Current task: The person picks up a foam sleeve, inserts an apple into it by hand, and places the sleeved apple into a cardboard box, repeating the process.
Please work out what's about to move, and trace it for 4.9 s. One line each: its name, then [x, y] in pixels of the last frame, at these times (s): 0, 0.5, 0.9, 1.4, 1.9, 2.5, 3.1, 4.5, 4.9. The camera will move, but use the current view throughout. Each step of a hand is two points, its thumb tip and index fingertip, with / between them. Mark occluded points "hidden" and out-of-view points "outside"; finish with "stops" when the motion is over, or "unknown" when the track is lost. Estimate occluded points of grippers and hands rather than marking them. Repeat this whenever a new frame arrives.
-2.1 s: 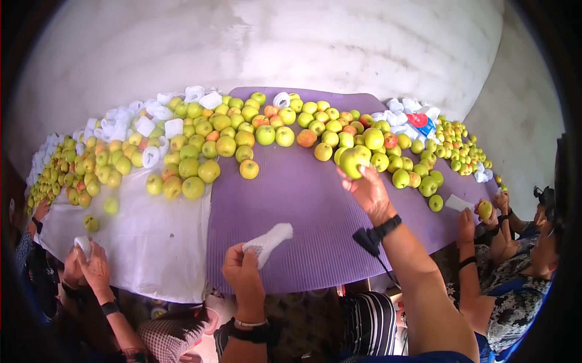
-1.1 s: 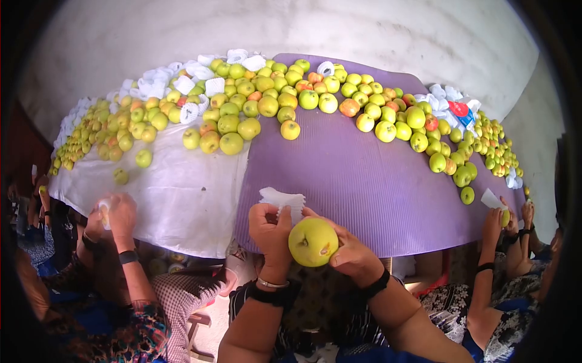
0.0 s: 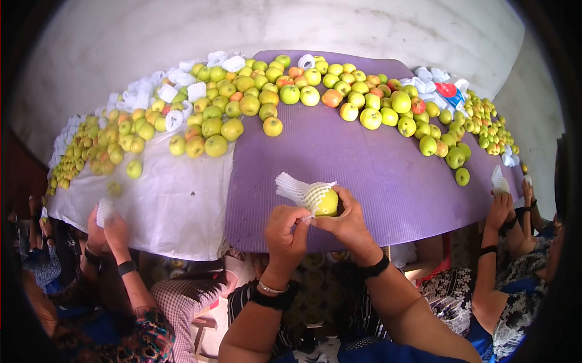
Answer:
yellow-green apple with a brown blemish: [324, 201] [319, 205] [303, 207] [306, 208] [301, 206] [303, 206] [292, 208] [314, 211] [318, 215]
white foam net sleeve: [303, 192] [306, 194] [302, 193] [306, 193] [301, 191] [302, 192] [298, 200] [320, 206] [319, 209]
left hand: [305, 218]/[306, 214] [314, 222]/[302, 207] [304, 213]/[293, 194] [306, 215]/[293, 195] [304, 214]/[284, 198] [305, 214]/[284, 194] [294, 212]/[283, 191] [316, 218]/[302, 194] [323, 221]/[309, 196]
right hand: [312, 220]/[323, 192] [312, 217]/[331, 187] [313, 222]/[323, 189] [329, 202]/[328, 198] [321, 212]/[324, 206] [324, 208]/[326, 203] [314, 229]/[315, 216] [333, 203]/[335, 194] [336, 204]/[334, 194]

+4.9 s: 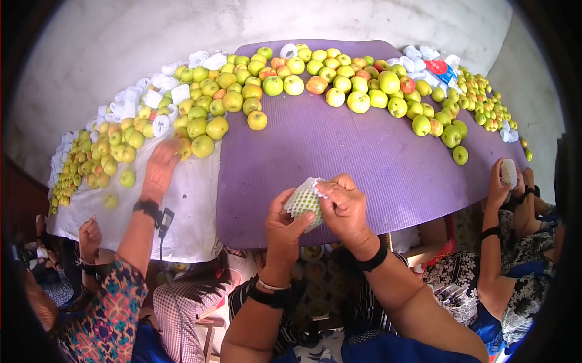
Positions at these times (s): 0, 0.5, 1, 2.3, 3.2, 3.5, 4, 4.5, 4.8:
yellow-green apple with a brown blemish: [305, 208] [291, 194] [283, 196] [305, 205] [290, 212] [289, 212] [304, 237] [298, 264] [311, 283]
white foam net sleeve: [306, 201] [291, 189] [277, 206] [289, 205] [291, 230] [291, 232] [293, 228] [279, 265] [302, 287]
left hand: [310, 214]/[295, 189] [278, 206]/[276, 185] [256, 206]/[278, 184] [278, 207]/[291, 186] [285, 207]/[292, 194] [272, 202]/[291, 192] [281, 202]/[300, 204] [225, 207]/[264, 205] [212, 214]/[248, 212]
right hand: [323, 195]/[319, 184] [293, 215]/[288, 204] [300, 219]/[303, 213] [328, 184]/[320, 189] [318, 194]/[316, 191] [317, 198]/[316, 181] [309, 244]/[296, 207] [303, 269]/[293, 238] [311, 283]/[313, 274]

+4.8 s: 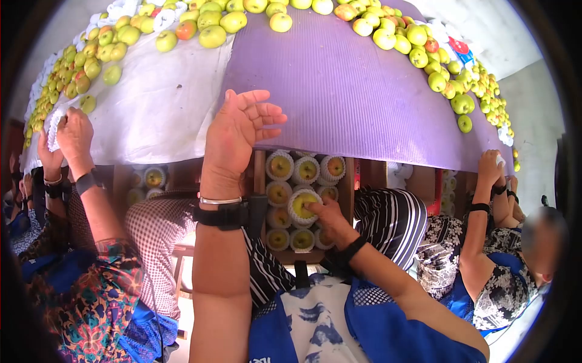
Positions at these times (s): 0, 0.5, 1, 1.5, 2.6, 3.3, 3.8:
white foam net sleeve: [295, 209] [295, 199] [293, 199] [292, 198] [297, 196] stops
left hand: [223, 89]/[267, 95] [227, 90]/[267, 96] [244, 89]/[279, 98] [252, 89]/[285, 99] [279, 92]/[305, 104] [307, 93]/[325, 106] [318, 97]/[333, 105]
right hand: [306, 205]/[306, 196] [306, 195]/[308, 191] [302, 196]/[308, 188] [301, 193]/[307, 184] [412, 190]/[410, 192] [382, 175]/[387, 170] [408, 191]/[414, 190]

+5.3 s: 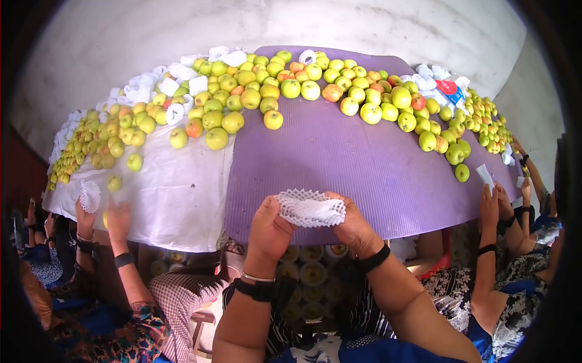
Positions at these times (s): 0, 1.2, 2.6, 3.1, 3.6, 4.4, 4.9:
green apple: [427, 142] [427, 142] [427, 142] [427, 142] [427, 142] [427, 142] [414, 145]
white foam net sleeve: [310, 209] [300, 216] hidden [317, 244] [312, 216] [280, 203] [278, 200]
left hand: [276, 199]/[290, 195] [297, 205]/[294, 197] [295, 243]/[300, 263] [349, 270]/[335, 282] [294, 213]/[299, 201] [258, 200]/[260, 198] [257, 198]/[258, 196]
right hand: [323, 200]/[315, 199] [295, 248]/[300, 202] [283, 243]/[294, 242] [291, 236]/[308, 239] [309, 219]/[316, 219] [397, 154]/[412, 138] [416, 140]/[422, 132]

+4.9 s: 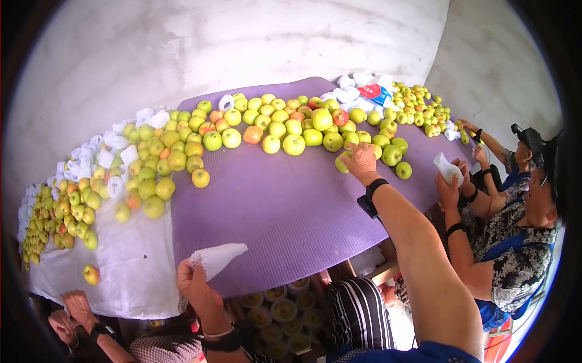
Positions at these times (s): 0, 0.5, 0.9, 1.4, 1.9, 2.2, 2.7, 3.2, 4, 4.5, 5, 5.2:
green apple: [345, 162] [344, 173] [251, 264] [240, 264] [253, 259] [254, 250] [258, 247] [243, 261] [240, 259] [231, 256] [246, 260] [245, 260]
white foam net sleeve: [216, 259] [200, 256] [194, 252] [215, 251] [235, 250] [236, 253] [240, 245] [232, 248] [238, 243] [238, 243] [253, 250] [252, 251]
left hand: [197, 261]/[198, 259] [189, 264]/[187, 263] [199, 258]/[193, 262] [224, 260]/[219, 261] [233, 258]/[230, 257] [239, 260]/[235, 259] [250, 265]/[247, 265] [246, 263]/[232, 248] [248, 265]/[226, 248] [241, 264]/[221, 246] [247, 265]/[233, 247] [245, 265]/[233, 248]
right hand: [344, 157]/[349, 147] [341, 182]/[344, 169] [268, 273]/[247, 243] [257, 268]/[233, 245] [269, 262]/[244, 240] [263, 261]/[249, 234] [254, 263]/[254, 230] [251, 270]/[245, 244] [262, 252]/[259, 250] [252, 272]/[244, 261] [268, 236]/[273, 227] [270, 236]/[276, 232]

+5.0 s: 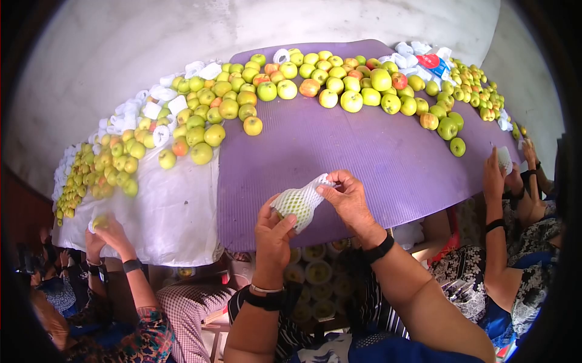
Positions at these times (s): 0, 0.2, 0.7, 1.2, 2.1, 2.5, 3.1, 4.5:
white foam net sleeve: [301, 201] [301, 201] [304, 203] [306, 205] [291, 196] [282, 212] [294, 212] [284, 231]
left hand: [293, 215]/[281, 196] [291, 216]/[281, 197] [291, 216]/[287, 198] [297, 217]/[289, 196] [278, 214]/[281, 195] [260, 212]/[279, 193] [279, 211]/[288, 194] [269, 211]/[285, 199]
right hand: [319, 188]/[325, 180] [322, 188]/[328, 184] [321, 190]/[320, 188] [314, 198]/[314, 190] [291, 220]/[289, 216] [299, 229]/[301, 221] [316, 200]/[311, 185] [310, 201]/[310, 196]

